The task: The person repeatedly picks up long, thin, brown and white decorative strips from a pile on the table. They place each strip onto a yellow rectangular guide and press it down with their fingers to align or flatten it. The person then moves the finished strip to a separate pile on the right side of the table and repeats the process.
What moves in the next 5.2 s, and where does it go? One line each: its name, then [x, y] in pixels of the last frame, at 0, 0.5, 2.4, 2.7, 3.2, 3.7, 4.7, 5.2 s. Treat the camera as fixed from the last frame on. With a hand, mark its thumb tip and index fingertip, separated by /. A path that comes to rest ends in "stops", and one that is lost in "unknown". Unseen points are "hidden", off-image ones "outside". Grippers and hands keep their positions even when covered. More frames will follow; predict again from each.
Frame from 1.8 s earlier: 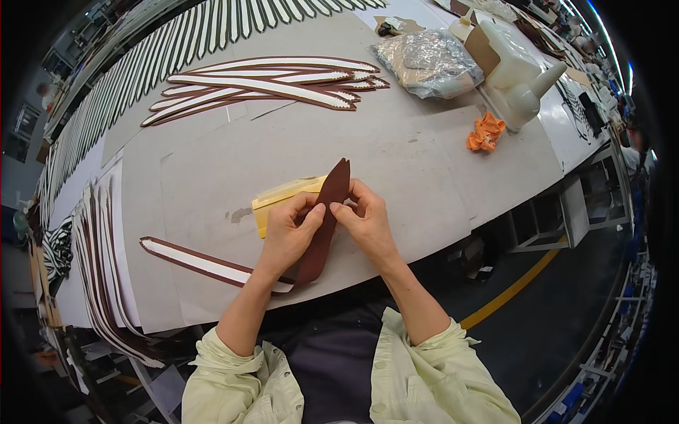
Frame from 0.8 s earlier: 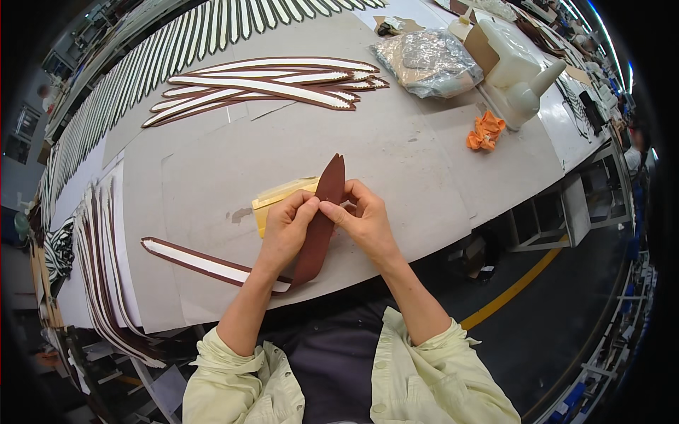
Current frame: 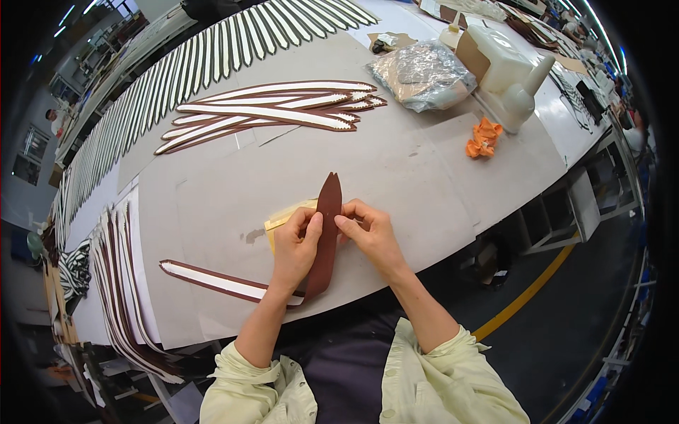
brown and white strip: [301, 298] [298, 299] [289, 315] [288, 307] [290, 311] [293, 314] [308, 308] [279, 184]
left hand: [318, 215]/[321, 218] [316, 224]/[316, 218] [262, 216]/[266, 224] [320, 239]/[324, 228] [327, 252]/[335, 242] [331, 252]/[343, 241] [342, 253]/[353, 241] [188, 207]/[191, 192]
right hand: [336, 217]/[331, 218] [331, 218]/[324, 219] [332, 232]/[325, 236] [334, 224]/[329, 223] [365, 204]/[361, 197] [339, 218]/[332, 231] [374, 212]/[370, 195] [388, 131]/[377, 123]

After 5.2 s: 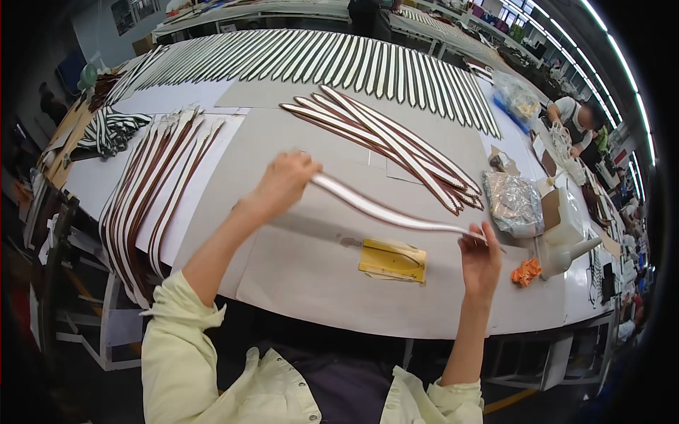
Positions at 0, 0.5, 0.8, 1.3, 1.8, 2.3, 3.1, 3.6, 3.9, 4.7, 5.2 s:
brown and white strip: [382, 214] [369, 144] [371, 149] stops
brown and white strip: hidden [167, 207] [170, 203] [208, 193] [292, 259] [317, 234] [338, 241] [343, 241] [339, 240] [332, 241] [333, 242]
left hand: [299, 176]/[313, 167] [232, 205]/[227, 206] [185, 190]/[173, 186] [224, 187]/[221, 177] [215, 279]/[211, 249] [384, 255]/[383, 244] [381, 254]/[381, 246] [383, 259]/[383, 248] [374, 268]/[384, 248] [356, 266]/[371, 255] [393, 257]/[404, 252]
right hand: [487, 231]/[482, 221] [459, 178]/[461, 175] [465, 200]/[467, 195] [421, 256]/[417, 249] [381, 256]/[371, 253] [383, 267]/[373, 262] [386, 287]/[400, 271] [389, 288]/[402, 269] [396, 286]/[407, 268] [400, 284]/[407, 268] [401, 279]/[406, 266]

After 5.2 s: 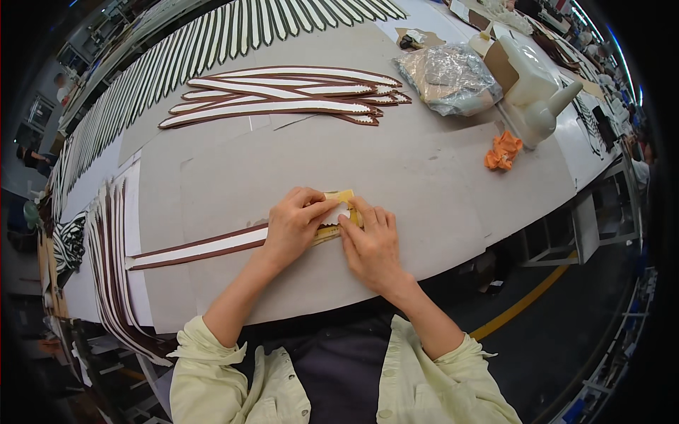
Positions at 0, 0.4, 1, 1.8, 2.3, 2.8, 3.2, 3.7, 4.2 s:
left hand: [327, 211]/[335, 201] [319, 215]/[335, 204] [321, 226]/[335, 206] [308, 234]/[320, 209] [297, 236]/[309, 212] [305, 258]/[318, 229] [312, 254]/[324, 224] [315, 254]/[330, 224] [320, 251]/[335, 221]
right hand: [345, 231]/[344, 216] [347, 233]/[344, 217] [349, 241]/[344, 219] [346, 240]/[341, 222] [346, 237]/[344, 223] [338, 221]/[339, 218] [338, 217]/[342, 217] [342, 217]/[346, 215] [342, 211]/[347, 209]

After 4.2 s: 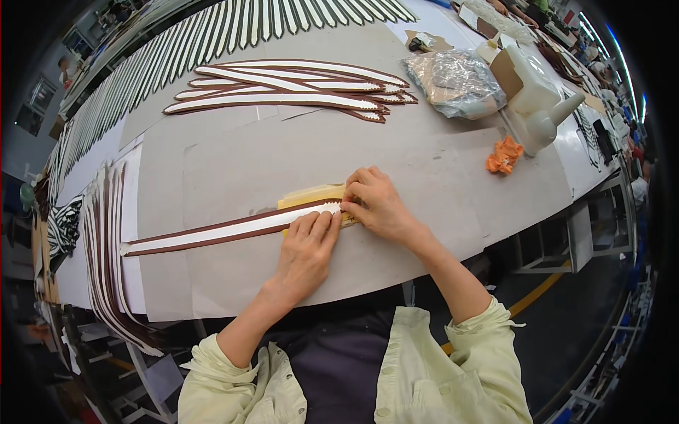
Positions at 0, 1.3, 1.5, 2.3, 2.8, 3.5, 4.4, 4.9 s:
brown and white strip: [232, 229] [238, 228] [237, 230] [216, 230] [188, 154] [214, 238] [237, 230] [241, 230]
left hand: [321, 244]/[338, 214] [328, 239]/[341, 208] [328, 239]/[339, 210] [307, 223]/[303, 203] [246, 88]/[238, 95] [140, 205]/[113, 209] [306, 209]/[302, 203] [304, 208]/[301, 203]
right hand: [345, 205]/[351, 203] [368, 231]/[356, 209] [362, 228]/[352, 208] [354, 237]/[341, 215] [352, 214]/[355, 184] [327, 222]/[328, 223] [354, 246]/[349, 223] [348, 247]/[344, 218]

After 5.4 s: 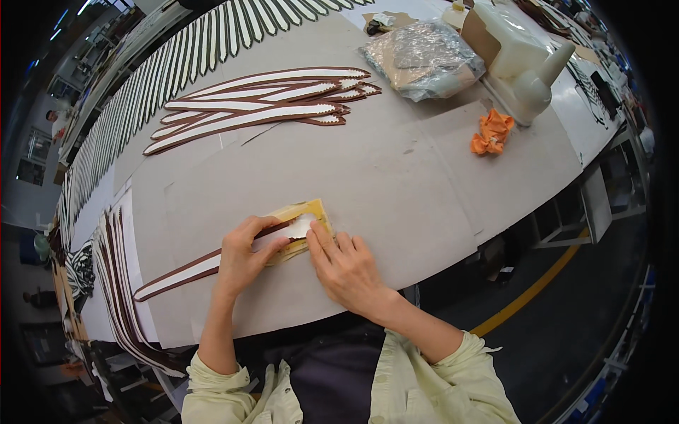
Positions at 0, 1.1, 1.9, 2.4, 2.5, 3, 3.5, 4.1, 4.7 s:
left hand: [282, 236]/[275, 221] [287, 250]/[282, 220] [289, 245]/[287, 218] [281, 239]/[282, 214] [276, 241]/[279, 218] [291, 233]/[289, 215] [303, 220]/[308, 211] [299, 239]/[309, 218] [294, 244]/[300, 218]
right hand: [325, 262]/[315, 232] [329, 255]/[319, 228] [330, 254]/[319, 227] [328, 251]/[319, 226] [329, 251]/[319, 226] [329, 249]/[320, 227] [328, 244]/[320, 228] [332, 250]/[320, 229] [328, 252]/[320, 233]

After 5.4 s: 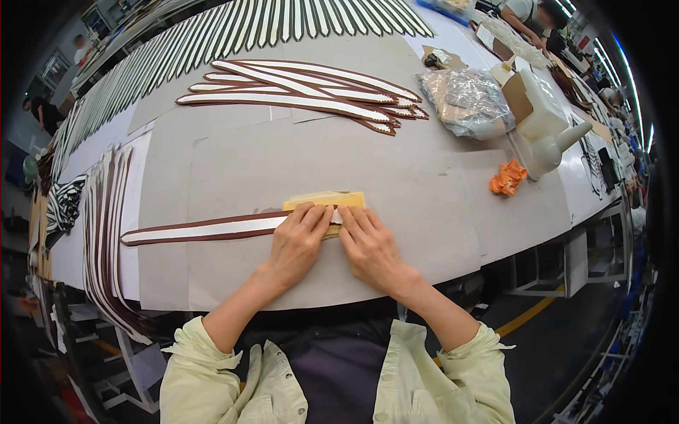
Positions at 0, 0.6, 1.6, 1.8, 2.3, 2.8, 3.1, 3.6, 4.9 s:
left hand: [316, 231]/[330, 207] [311, 230]/[326, 208] [316, 250]/[334, 222] [316, 250]/[336, 220] [319, 248]/[339, 220] [323, 245]/[341, 218] [329, 245]/[342, 217] [327, 242]/[343, 216] [311, 221]/[303, 206]
right hand: [352, 241]/[347, 225] [352, 241]/[348, 224] [341, 213]/[348, 211] [339, 214]/[349, 210] [339, 211]/[347, 204] [353, 205]/[356, 200] [376, 244]/[361, 219] [358, 235]/[353, 216] [357, 230]/[354, 222]

